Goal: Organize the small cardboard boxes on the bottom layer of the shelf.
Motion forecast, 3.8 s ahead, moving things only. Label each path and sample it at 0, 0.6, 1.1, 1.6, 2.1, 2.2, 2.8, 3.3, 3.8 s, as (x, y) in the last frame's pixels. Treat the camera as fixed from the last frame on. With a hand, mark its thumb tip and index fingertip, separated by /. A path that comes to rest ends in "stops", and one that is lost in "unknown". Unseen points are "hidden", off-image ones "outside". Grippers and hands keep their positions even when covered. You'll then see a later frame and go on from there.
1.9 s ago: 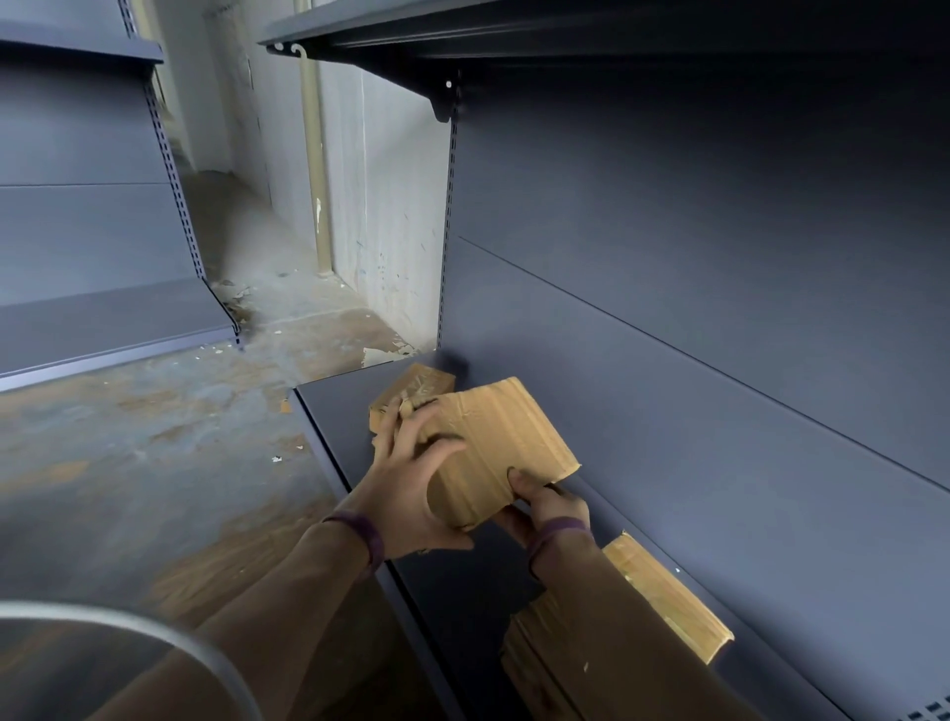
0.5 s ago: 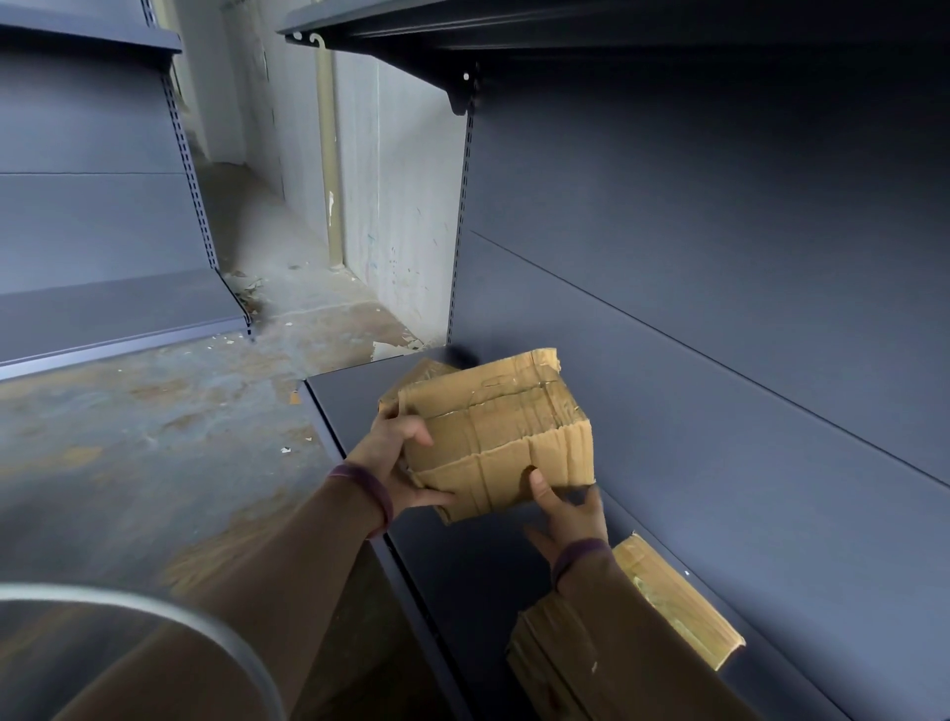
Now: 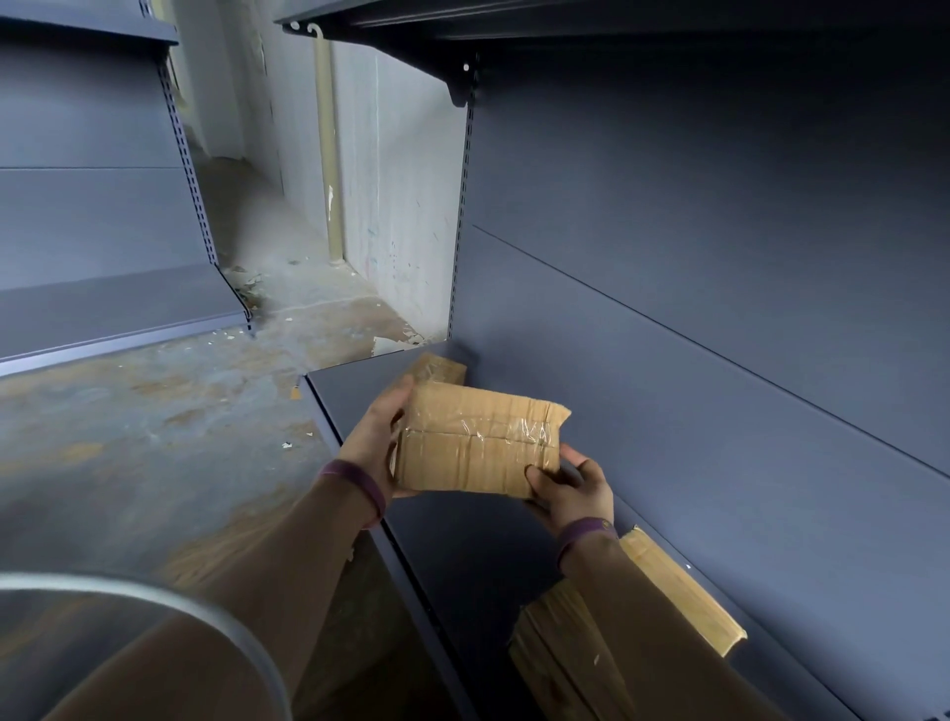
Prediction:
plain cardboard box with white label: (479, 440) (467, 441) (478, 437) (491, 455) (483, 455) (486, 447) (491, 466) (476, 469) (482, 458)
left hand: (422, 387)/(438, 398) (413, 423)/(415, 436) (427, 447)/(395, 395) (425, 390)/(435, 430) (431, 441)/(405, 425) (435, 442)/(406, 416) (456, 474)/(426, 432) (462, 512)/(455, 463) (483, 498)/(453, 459)
right hand: (525, 474)/(550, 450) (520, 489)/(541, 452) (544, 442)/(537, 435) (546, 467)/(559, 454) (543, 472)/(547, 449) (537, 475)/(550, 439) (513, 458)/(555, 442) (504, 470)/(510, 465) (539, 485)/(544, 457)

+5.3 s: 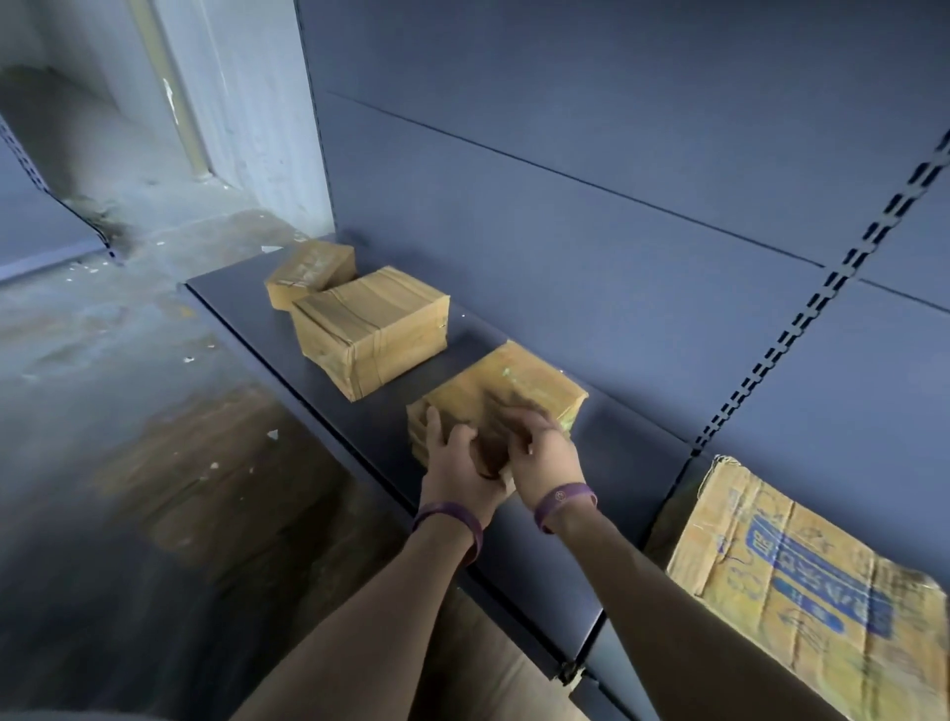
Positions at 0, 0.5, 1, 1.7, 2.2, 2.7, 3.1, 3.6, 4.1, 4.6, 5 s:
flat taped cardboard box with red marks: (497, 412) (490, 457) (490, 452) (489, 444) (530, 401) (489, 420) (523, 433) (534, 403) (495, 414) (500, 426) (500, 438)
left hand: (513, 466)/(484, 433) (439, 503)/(445, 440) (442, 432)/(420, 408) (419, 388)/(405, 376) (528, 402)/(482, 369) (458, 433)/(456, 394) (458, 424)/(450, 392) (485, 380)/(466, 357) (413, 388)/(418, 388) (433, 401)/(434, 383) (418, 365)/(418, 402)
right hand: (521, 440)/(501, 409) (547, 485)/(561, 453) (549, 417)/(570, 426) (581, 435)/(551, 436) (537, 396)/(564, 405) (577, 386)/(562, 409) (606, 413)/(594, 434) (600, 391)/(605, 417) (605, 394)/(574, 413) (621, 397)/(576, 421) (566, 438)/(578, 409)

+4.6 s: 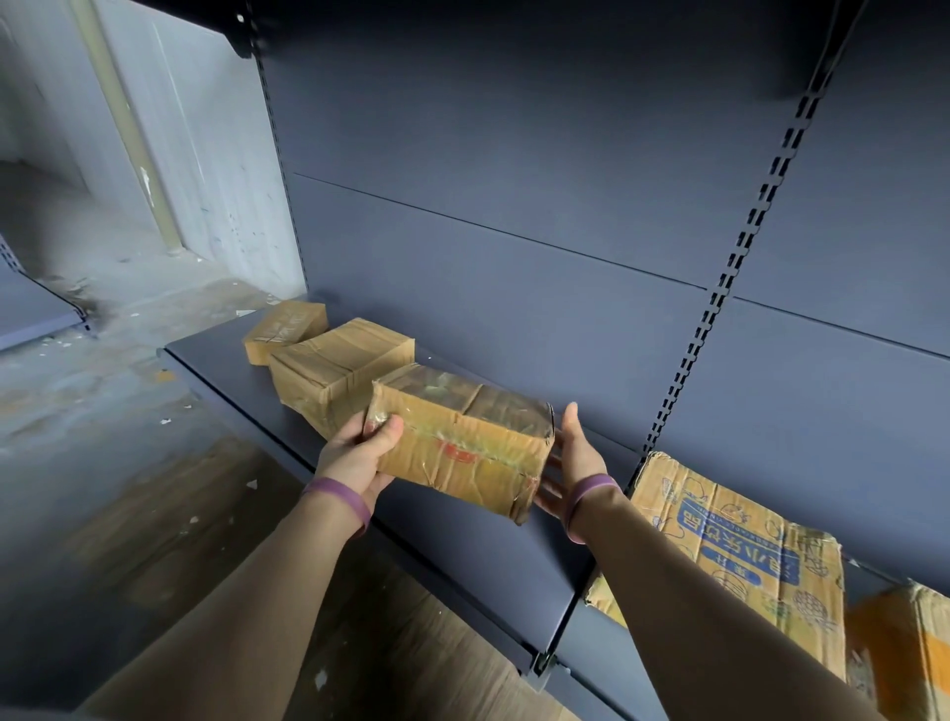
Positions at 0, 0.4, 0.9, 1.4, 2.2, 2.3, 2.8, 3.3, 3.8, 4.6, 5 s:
flat taped cardboard box with red marks: (460, 440) (462, 452) (457, 461) (470, 450) (468, 437) (473, 436) (479, 435) (474, 440) (475, 449) (467, 447) (460, 445)
left hand: (400, 422)/(401, 408) (385, 390)/(388, 428) (407, 441)/(385, 437) (437, 438)/(403, 425) (426, 467)/(409, 431) (429, 470)/(412, 428) (412, 441)/(408, 425) (393, 477)/(394, 425) (399, 409)/(395, 421) (469, 473)/(450, 447) (516, 418)/(523, 431)
right hand: (559, 405)/(526, 431) (518, 445)/(527, 422) (513, 408)/(526, 423) (516, 430)/(528, 419) (527, 412)/(541, 424) (526, 433)/(537, 422) (541, 458)/(540, 421) (568, 377)/(544, 410) (524, 464)/(549, 451) (501, 443)/(516, 440) (538, 438)/(551, 427)

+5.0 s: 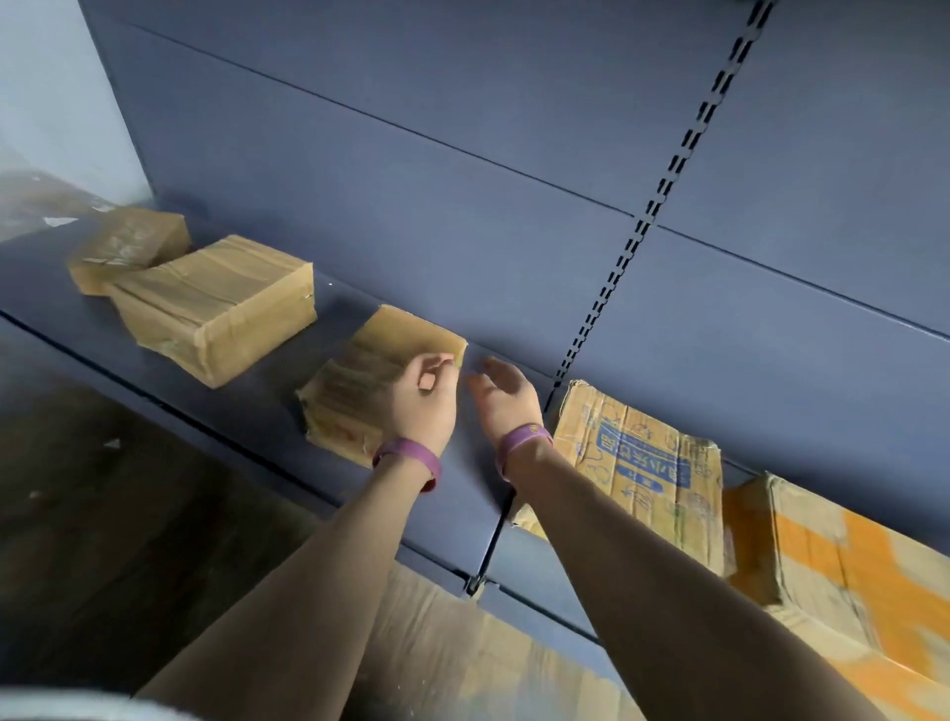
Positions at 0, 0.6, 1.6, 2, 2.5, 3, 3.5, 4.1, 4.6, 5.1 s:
cardboard box with blue print: (635, 473) (640, 498) (607, 525) (636, 544) (631, 537) (697, 513) (612, 504) (646, 524) (632, 495) (623, 506)
left hand: (451, 360)/(456, 372) (598, 482)/(573, 465) (552, 500)/(551, 487) (539, 487)/(545, 476) (534, 486)/(504, 467) (670, 481)/(639, 476) (573, 491)/(567, 489) (575, 493)/(530, 457) (579, 464)/(535, 459) (525, 465)/(517, 472)
right hand: (471, 377)/(482, 364) (680, 496)/(693, 469) (750, 479)/(720, 468) (753, 520)/(701, 501) (724, 516)/(716, 521) (727, 484)/(742, 504) (724, 477)/(699, 490) (724, 505)/(742, 525) (734, 485)/(722, 511) (746, 517)/(698, 515)

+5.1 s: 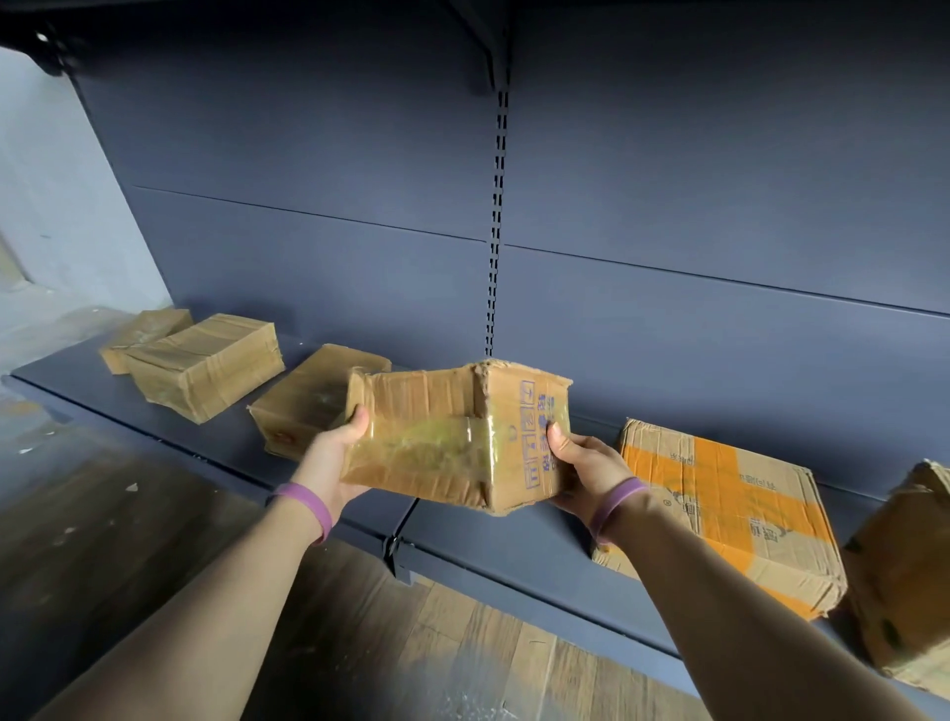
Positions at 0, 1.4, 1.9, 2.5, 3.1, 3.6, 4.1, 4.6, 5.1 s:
cardboard box with blue print: (460, 436) (465, 462) (464, 455) (469, 450) (479, 429) (485, 438) (469, 434) (476, 441) (481, 436)
left hand: (370, 406)/(382, 422) (370, 379)/(369, 430) (401, 440)/(373, 426) (385, 363)/(421, 405) (426, 433)/(415, 432) (450, 483)/(429, 437) (409, 400)/(400, 403) (421, 431)/(418, 414) (434, 408)/(406, 411)
right hand: (540, 423)/(534, 443) (561, 427)/(551, 433) (564, 393)/(530, 422) (523, 456)/(545, 389) (551, 371)/(549, 397) (544, 432)/(556, 420) (539, 470)/(528, 416) (570, 383)/(538, 410) (525, 476)/(550, 426)

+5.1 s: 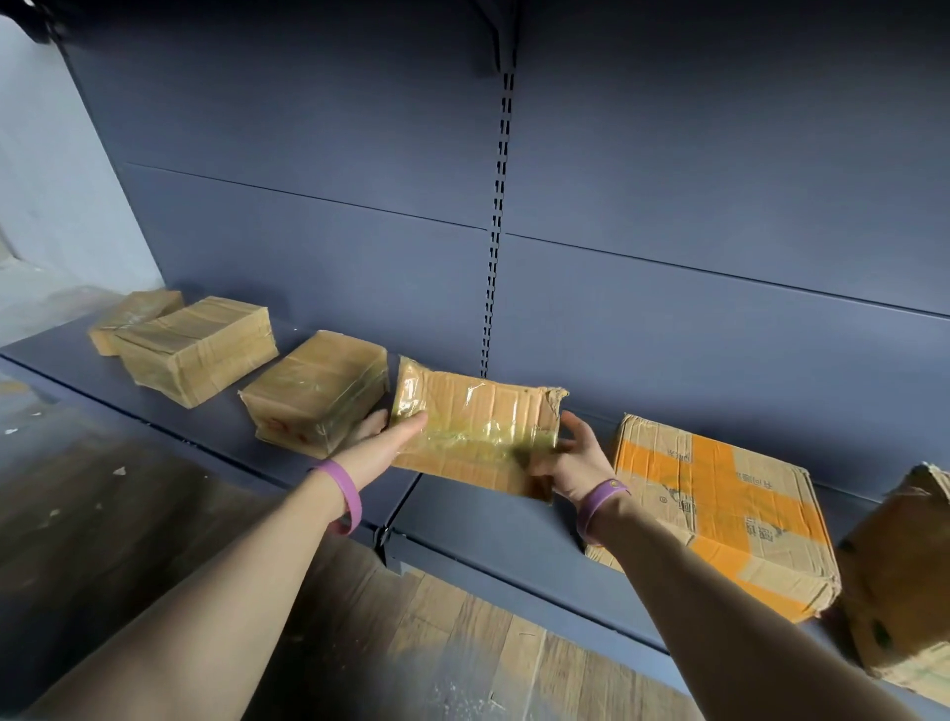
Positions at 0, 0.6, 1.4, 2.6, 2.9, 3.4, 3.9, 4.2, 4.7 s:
cardboard box with orange tape: (721, 511) (721, 511) (721, 511) (711, 499) (696, 501) (698, 496) (708, 510) (715, 512) (737, 502)
left hand: (430, 398)/(401, 401) (459, 447)/(446, 448) (523, 406)/(530, 379) (711, 505)/(642, 465) (672, 512)/(637, 460) (647, 469)/(647, 454) (629, 454)/(632, 439) (655, 448)/(618, 422) (780, 492)/(683, 433)
right hand: (521, 470)/(547, 419) (530, 511)/(555, 460) (575, 431)/(638, 397) (815, 518)/(819, 519) (815, 498)/(813, 493) (891, 517)/(848, 514) (877, 537)/(852, 542) (845, 523)/(849, 532) (825, 505)/(843, 514)

